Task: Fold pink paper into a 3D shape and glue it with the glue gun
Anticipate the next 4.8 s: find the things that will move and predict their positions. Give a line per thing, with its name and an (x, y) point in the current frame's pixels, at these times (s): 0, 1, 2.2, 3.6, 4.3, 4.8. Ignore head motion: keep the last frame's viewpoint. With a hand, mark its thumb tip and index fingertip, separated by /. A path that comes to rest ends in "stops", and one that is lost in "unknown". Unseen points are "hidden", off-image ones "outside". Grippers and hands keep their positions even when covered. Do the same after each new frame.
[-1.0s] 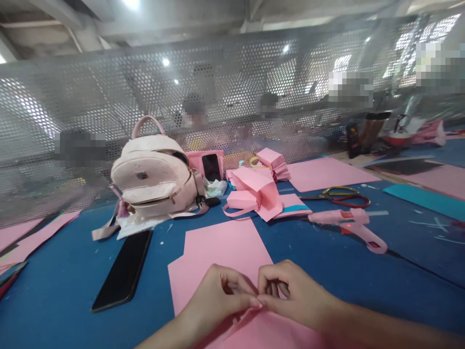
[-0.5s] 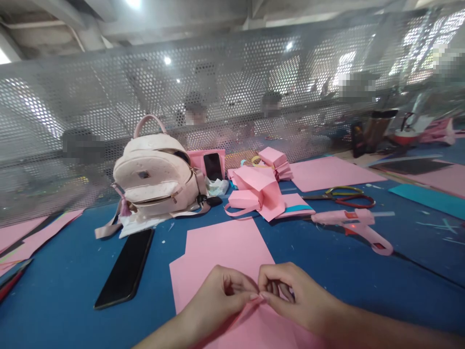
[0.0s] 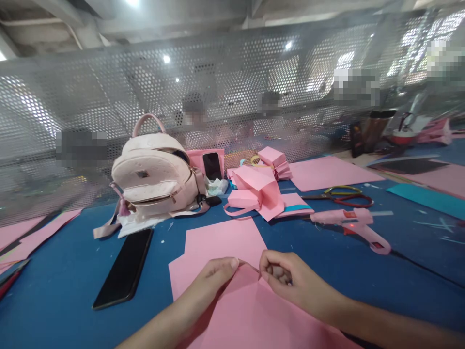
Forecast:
creased pink paper sheet: (260, 318) (258, 318) (264, 316) (268, 313) (270, 315) (275, 315)
left hand: (242, 256)/(259, 272) (252, 272)/(252, 272) (256, 301)/(261, 283) (264, 324)/(270, 304) unknown
right hand: (261, 278)/(267, 283) (258, 281)/(268, 283) (262, 272)/(277, 282) (277, 279)/(262, 283) (279, 295)/(268, 294) (291, 295)/(295, 307)

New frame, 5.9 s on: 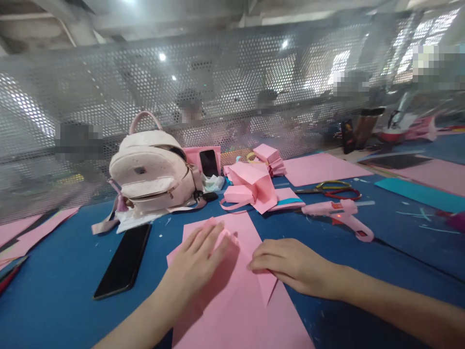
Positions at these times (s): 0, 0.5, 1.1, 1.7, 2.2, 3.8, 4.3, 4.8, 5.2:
creased pink paper sheet: (236, 276) (240, 277) (242, 274) (237, 273) (224, 263) (221, 257) (222, 260) (221, 257) (217, 256)
left hand: (212, 253)/(232, 237) (231, 284)/(249, 269) (234, 287)/(249, 269) (227, 274)/(247, 264) (237, 312)/(237, 252) unknown
right hand: (267, 265)/(250, 270) (264, 258)/(258, 263) (262, 259)/(258, 261) (265, 252)/(257, 258) (262, 254)/(261, 256) (264, 256)/(267, 272) (273, 263)/(263, 275) (265, 258)/(262, 273) (261, 250)/(265, 265)

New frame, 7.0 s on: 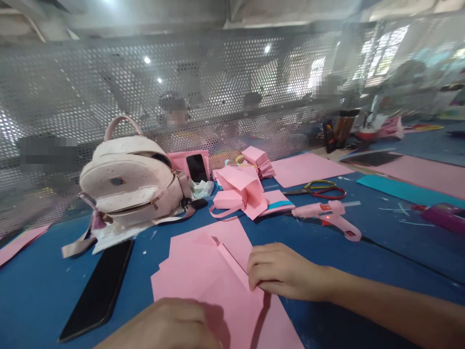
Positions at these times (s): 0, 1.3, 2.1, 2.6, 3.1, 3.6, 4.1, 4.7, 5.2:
creased pink paper sheet: (214, 291) (239, 299) (234, 278) (235, 283) (236, 283) (235, 283) (234, 283) (237, 285) (241, 289)
left hand: outside (202, 321)/(222, 329) (222, 347)/(223, 279) (219, 343)/(222, 279) unknown
right hand: (255, 280)/(253, 293) (230, 253)/(223, 228) (226, 241)/(216, 224) (231, 241)/(216, 226) (231, 241)/(216, 227) (231, 241)/(216, 228) (230, 240)/(215, 229) (229, 240)/(213, 231) (232, 235)/(213, 225)

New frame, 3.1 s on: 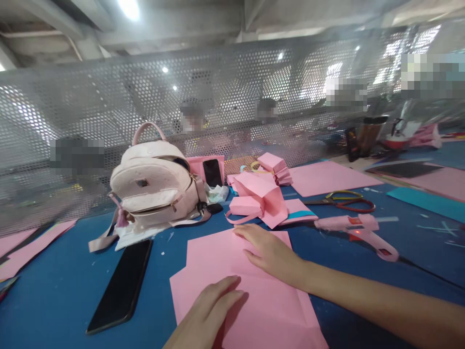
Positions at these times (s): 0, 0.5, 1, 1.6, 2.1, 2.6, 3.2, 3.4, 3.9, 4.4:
creased pink paper sheet: (256, 296) (255, 296) (255, 296) (260, 298) (264, 303) (245, 304) (229, 287) (233, 286) (237, 300) (242, 326)
right hand: (249, 250)/(234, 234) (250, 250)/(233, 236) (248, 249)/(233, 236) (248, 249)/(232, 238) (251, 244)/(232, 232) (250, 222)/(242, 213) (279, 221)/(293, 222) (287, 216)/(300, 218) (297, 234)/(301, 245) (257, 249)/(248, 235)

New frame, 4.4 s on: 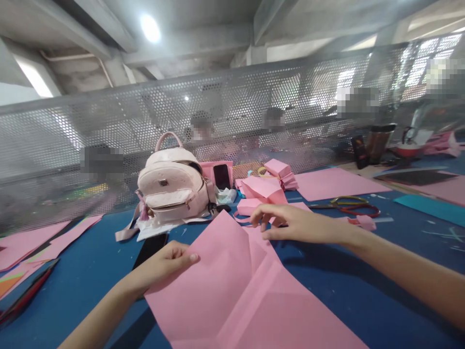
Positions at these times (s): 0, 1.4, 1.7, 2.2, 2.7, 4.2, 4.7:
creased pink paper sheet: (247, 296) (244, 268) (244, 273) (241, 279) (243, 273) (241, 309) (245, 289)
left hand: (201, 254)/(184, 272) (217, 262)/(212, 237) (218, 259)/(212, 243) (219, 256)/(216, 246) (213, 253)/(210, 252) (214, 275)/(220, 279) (188, 230)/(192, 219)
right hand: (260, 235)/(253, 226) (262, 235)/(257, 229) (264, 239)/(258, 231) (263, 258)/(273, 265) (260, 243)/(257, 243) (250, 266)/(235, 253) (244, 243)/(249, 245)

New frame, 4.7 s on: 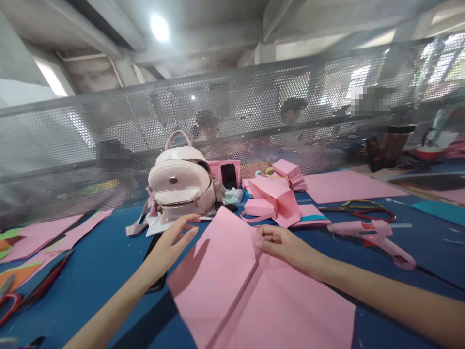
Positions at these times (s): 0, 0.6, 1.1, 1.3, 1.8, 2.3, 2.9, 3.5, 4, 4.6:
creased pink paper sheet: (254, 289) (247, 276) (243, 279) (242, 279) (243, 280) (248, 272) (249, 274) (246, 271) (247, 274) (248, 281)
left hand: (198, 227)/(202, 217) (218, 245)/(217, 242) (215, 243)/(215, 242) (215, 244)/(214, 242) (218, 245)/(217, 242) (229, 260)/(227, 260) (226, 262)/(222, 272) (224, 256)/(221, 266) (227, 261)/(224, 259) (226, 269)/(222, 254)
right hand: (253, 243)/(258, 245) (269, 250)/(267, 245) (268, 268)/(258, 248) (269, 269)/(258, 249) (266, 268)/(263, 256) (270, 256)/(264, 243) (266, 257)/(282, 266) (267, 259)/(270, 257) (267, 258)/(291, 268) (269, 263)/(285, 270)

